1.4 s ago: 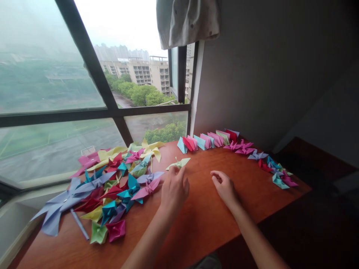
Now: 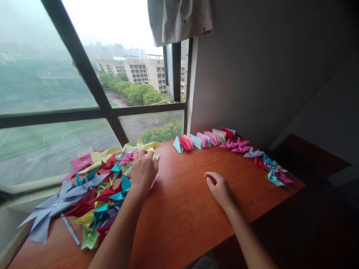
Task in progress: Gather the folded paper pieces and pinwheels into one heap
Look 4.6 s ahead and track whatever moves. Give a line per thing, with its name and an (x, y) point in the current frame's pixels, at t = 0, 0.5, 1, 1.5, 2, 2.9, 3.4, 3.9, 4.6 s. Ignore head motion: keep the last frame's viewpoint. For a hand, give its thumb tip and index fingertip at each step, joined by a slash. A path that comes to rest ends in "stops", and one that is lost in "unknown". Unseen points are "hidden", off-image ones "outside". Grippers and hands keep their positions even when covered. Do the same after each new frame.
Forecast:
bunch of small multicolored paper boats: (275, 170) (275, 170) (269, 169) (249, 178) (248, 181) (250, 182) (232, 183) (189, 177) (114, 176)
small red paper boat: (260, 163) (260, 163) (258, 163) (230, 159) (225, 160) (240, 170) (214, 164) (214, 164) (210, 160)
small turquoise paper boat: (275, 179) (275, 179) (273, 178) (250, 189) (249, 188) hidden hidden hidden (192, 200)
left hand: (156, 158)/(156, 156) (212, 187)/(217, 183) (228, 195)/(231, 184) (252, 204)/(237, 172) (250, 196)/(234, 169) (256, 196)/(244, 172) (232, 193)/(230, 172) (186, 187)/(182, 168) (172, 196)/(173, 182)
right hand: (208, 178)/(205, 176) (286, 165)/(284, 159) (269, 166)/(264, 162) (250, 166)/(246, 161) (226, 162)/(222, 156) (246, 168)/(242, 167) (231, 172)/(226, 169) (187, 171)/(185, 167) (204, 149)/(207, 144)

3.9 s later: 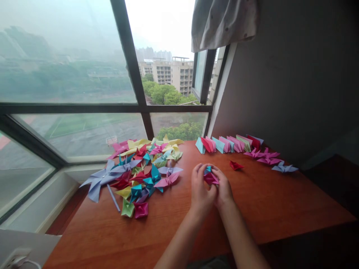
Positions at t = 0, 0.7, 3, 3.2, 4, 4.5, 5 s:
bunch of small multicolored paper boats: (210, 176) (146, 162) stops
small red paper boat: (236, 166) (234, 164) (141, 150) stops
small turquoise paper boat: hidden (217, 196) hidden (109, 186) stops
bunch of magenta paper cranes: (264, 156) (264, 156) (264, 156) (264, 156) (264, 155) (256, 163) (256, 166)
lavender paper crane: (284, 168) (284, 168) (284, 168) (284, 168) (279, 166) (274, 178) (272, 176)
left hand: (210, 184)/(208, 166) (198, 189)/(199, 176) unknown
right hand: (212, 169)/(209, 166) (230, 152)/(233, 147) (232, 189)/(231, 181) (268, 183)/(270, 177) (267, 147)/(265, 147) (263, 152)/(255, 150) (272, 175)/(271, 167)

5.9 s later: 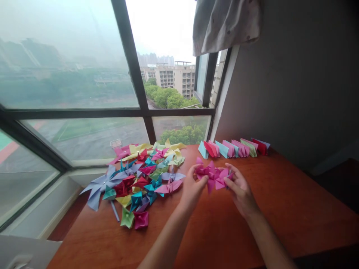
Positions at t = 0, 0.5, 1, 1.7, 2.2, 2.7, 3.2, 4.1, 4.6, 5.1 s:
bunch of magenta paper cranes: (212, 175) (166, 163) (165, 164) (166, 161) (167, 162) (165, 154) (170, 163) stops
lavender paper crane: (230, 177) (177, 157) (177, 158) (174, 146) hidden hidden hidden hidden hidden hidden
bunch of light blue and pink paper airplanes: (230, 149) (230, 149) (230, 149) (230, 149) (230, 149) (230, 149) (227, 148) (226, 154) (222, 155) (224, 151)
left hand: (208, 176)/(204, 166) (162, 167)/(164, 161) (158, 170)/(159, 162) (169, 175)/(173, 167) (168, 171)/(168, 156) (177, 166)/(180, 158) (211, 155)/(207, 144) (214, 154)/(211, 150) (213, 151)/(209, 149) (208, 149)/(210, 147)
right hand: (226, 177)/(226, 164) (180, 152)/(182, 146) (191, 166)/(191, 161) (179, 146)/(177, 145) (183, 153)/(180, 150) (208, 164)/(206, 161) (231, 149)/(233, 144) (232, 155)/(229, 157) (227, 158)/(226, 163) (231, 156)/(229, 163)

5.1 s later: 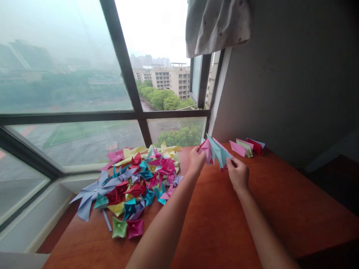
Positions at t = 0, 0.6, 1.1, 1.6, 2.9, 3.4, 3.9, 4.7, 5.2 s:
bunch of blue, red and pink paper airplanes: (206, 150) (123, 152) (123, 158) (132, 156) (127, 158) stops
bunch of light blue and pink paper airplanes: (220, 152) (156, 147) (143, 172) (147, 169) stops
bunch of pink, green and red paper airplanes: (246, 148) (246, 148) (246, 148) (246, 148) (243, 145) (242, 149) (189, 153) (138, 189) (142, 184)
left hand: (204, 152)/(205, 149) (114, 157)/(116, 151) (118, 159)/(118, 155) (126, 158)/(128, 154) (157, 201)/(160, 189) (154, 201)/(158, 188) (139, 205)/(142, 194) (136, 212)/(133, 192) (139, 205)/(142, 194)
right hand: (227, 158)/(225, 164) (164, 155)/(161, 160) (156, 165)/(152, 162) (189, 178)/(185, 175) (244, 148)/(245, 146) (251, 155)/(250, 158) (198, 163)/(195, 159) (161, 183)/(155, 183) unknown

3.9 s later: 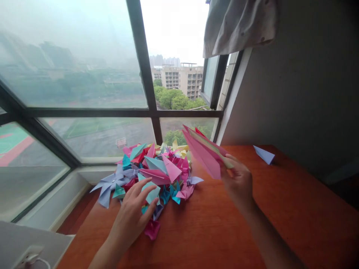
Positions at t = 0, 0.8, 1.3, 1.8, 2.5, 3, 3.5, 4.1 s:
bunch of pink, green and red paper airplanes: (206, 152) (154, 183) (160, 176) (155, 180) (155, 179) (152, 189) (167, 192) (196, 188)
lavender paper airplane: (265, 155) (265, 155) hidden hidden (167, 153) (157, 166) (164, 168) (164, 168)
left hand: (156, 198)/(158, 188) (153, 204)/(151, 185) (156, 198)/(159, 188) (132, 185)/(131, 177) (154, 178)/(151, 167) (168, 196)/(172, 180) (167, 194)/(171, 182) (194, 201)/(201, 189)
right hand: (217, 163)/(212, 158) (177, 179)/(171, 178) unknown

